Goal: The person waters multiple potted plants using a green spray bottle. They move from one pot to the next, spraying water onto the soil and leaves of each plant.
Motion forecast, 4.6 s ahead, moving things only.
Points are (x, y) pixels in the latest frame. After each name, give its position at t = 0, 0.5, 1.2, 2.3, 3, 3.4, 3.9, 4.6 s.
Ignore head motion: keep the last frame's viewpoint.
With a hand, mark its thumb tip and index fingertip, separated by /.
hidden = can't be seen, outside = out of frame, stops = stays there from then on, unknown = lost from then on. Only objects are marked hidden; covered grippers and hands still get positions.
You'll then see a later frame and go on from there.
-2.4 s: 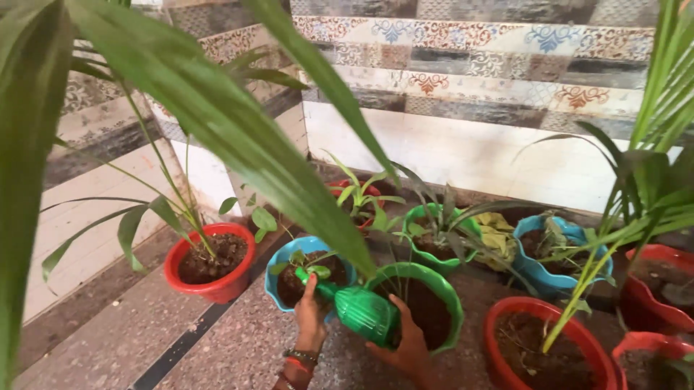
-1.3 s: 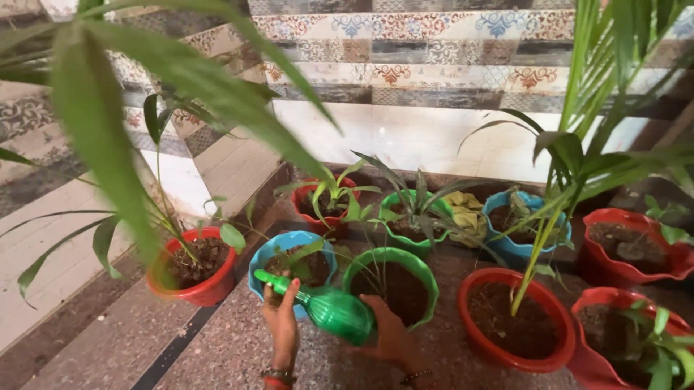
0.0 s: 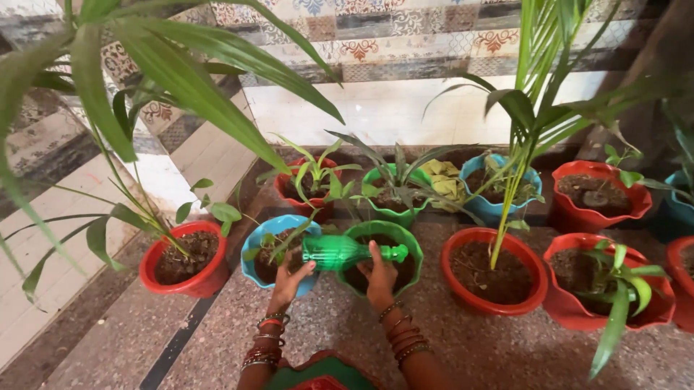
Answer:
green spray bottle: (343, 252) (342, 255) (336, 256) (368, 261) (430, 263) (433, 269) (446, 255) (443, 260)
left hand: (314, 264)/(304, 244) (309, 254)/(307, 244) (305, 257)/(299, 244) (342, 271)/(331, 248) (410, 278)/(397, 251) (418, 286)/(401, 249) (431, 263)/(415, 238) (429, 267)/(406, 245)
right hand: (373, 246)/(371, 248) (368, 249)/(365, 255) (365, 249)/(364, 255) (403, 251)/(402, 249) (473, 252)/(466, 258) (481, 254)/(470, 263) (492, 253)/(485, 257) (486, 253)/(479, 252)

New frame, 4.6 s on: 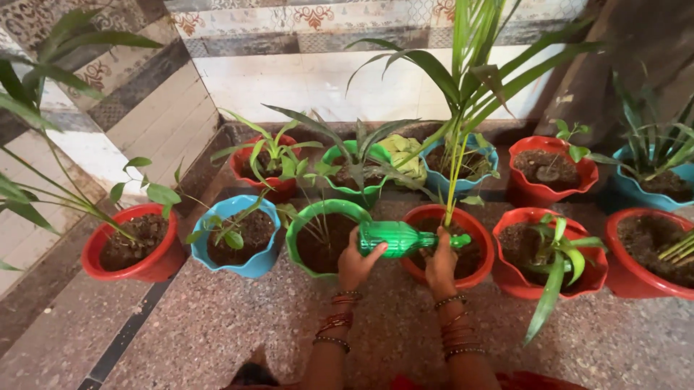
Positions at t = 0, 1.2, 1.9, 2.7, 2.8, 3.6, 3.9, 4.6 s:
green spray bottle: (400, 239) (404, 247) (482, 254) (477, 258) (481, 256) (598, 214) (599, 215) (612, 213)
left hand: (383, 247)/(363, 226) (389, 256)/(365, 231) (471, 263)/(443, 242) (467, 271)/(439, 240) (470, 273)/(440, 239) (582, 211)/(569, 202) (582, 215)/(561, 202) (591, 229)/(570, 203)
right hand: (442, 231)/(436, 231) (452, 237)/(442, 235) (533, 243)/(536, 245) (529, 245)/(519, 250) (534, 242)/(525, 244) (658, 216)/(641, 231) (659, 216)/(643, 225) (678, 201)/(659, 217)

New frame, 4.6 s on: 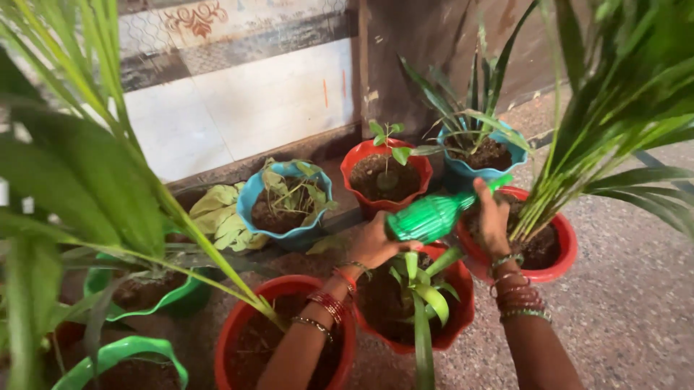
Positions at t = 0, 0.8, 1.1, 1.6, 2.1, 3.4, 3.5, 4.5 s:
green spray bottle: (436, 214) (448, 188) (448, 189) (447, 191) (439, 189) (379, 234) (382, 234) (317, 278)
left hand: (422, 247)/(397, 220) (444, 221)/(412, 188) (443, 223)/(416, 184) (443, 224)/(416, 186) (431, 222)/(394, 174) (386, 265)/(345, 233) (389, 267)/(348, 232) (347, 310)/(291, 301)
right hand: (482, 180)/(475, 199) (461, 149)/(457, 152) (457, 150)/(454, 152) (456, 149)/(453, 151) (463, 143)/(457, 152) (392, 192)/(397, 203) (394, 190)/(397, 206) (303, 228)/(300, 239)

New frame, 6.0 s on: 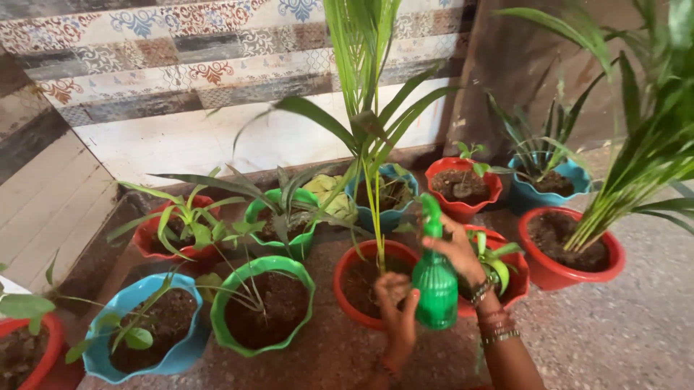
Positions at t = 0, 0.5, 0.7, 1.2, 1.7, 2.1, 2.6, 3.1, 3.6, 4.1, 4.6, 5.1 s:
green spray bottle: (435, 280) (375, 340) (347, 290) (331, 262) (333, 258) (334, 258) (335, 259) (335, 260) (336, 261) (327, 276) outside (203, 320)
left hand: (415, 288)/(397, 273) (344, 277)/(340, 264) (294, 242)/(301, 246) (308, 227)/(307, 229) (308, 226)/(310, 233) (309, 223)/(309, 236) (307, 225)/(312, 230) (305, 226)/(308, 229) (304, 227)/(305, 228) (292, 246)/(285, 246) (216, 340)/(214, 339) (211, 263)/(215, 265)
right hand: (423, 242)/(421, 218) (359, 345)/(355, 266) (360, 332)/(360, 257) (332, 294)/(355, 243) (337, 287)/(356, 242) (339, 288)/(360, 239) (338, 287)/(359, 240) (338, 287)/(358, 240) (342, 287)/(359, 241) (335, 303)/(352, 257) (269, 262)/(259, 267) (257, 262)/(252, 262)

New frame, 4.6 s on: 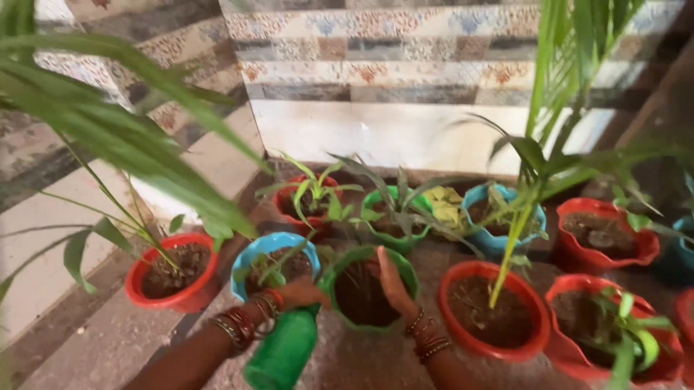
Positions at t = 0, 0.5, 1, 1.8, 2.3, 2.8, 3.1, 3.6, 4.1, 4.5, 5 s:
green spray bottle: (285, 344) (316, 279) (338, 232) (346, 232) (347, 239) (343, 236) (343, 237) (344, 232) (329, 208) (289, 287) (307, 284)
left hand: (329, 301)/(324, 299) (330, 232)/(331, 235) (323, 205)/(326, 211) (325, 214)/(323, 205) (322, 211)/(328, 212) (321, 212)/(323, 213) (321, 208)/(326, 215) (322, 204)/(327, 210) (295, 179)/(278, 166) (239, 260)/(249, 245) (266, 261)/(266, 258)
right hand: (384, 248)/(371, 248) (371, 244)/(363, 241) (353, 257)/(357, 228) (346, 255)/(370, 219) (347, 256)/(364, 221) (344, 255)/(360, 220) (344, 255)/(361, 221) (347, 255)/(362, 221) (351, 237)/(368, 194) (317, 319)/(324, 271) (323, 308)/(333, 261)

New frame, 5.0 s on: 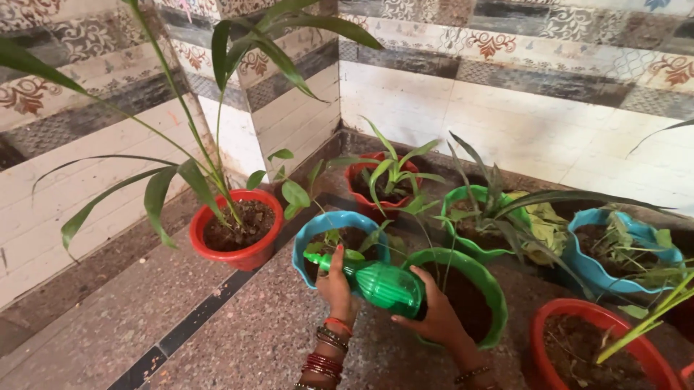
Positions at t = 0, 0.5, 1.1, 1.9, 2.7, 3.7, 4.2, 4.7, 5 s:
green spray bottle: (380, 285) (378, 284) (381, 286) (304, 272) (276, 255) (279, 257) (278, 268) (383, 310) (386, 314)
left hand: (339, 249)/(336, 244) (336, 248)/(332, 244) (339, 250)/(336, 244) (262, 234)/(252, 235) (240, 221)/(242, 223) (243, 225)/(248, 233) (238, 232)/(241, 232) (337, 268)/(340, 264) (347, 271)/(344, 266)
right hand: (395, 318)/(414, 266) (393, 317)/(414, 265) (394, 318)/(417, 269) (323, 305)/(342, 252) (283, 286)/(310, 239) (287, 287)/(313, 240) (291, 307)/(313, 253) (394, 345)/(427, 296) (398, 347)/(432, 302)

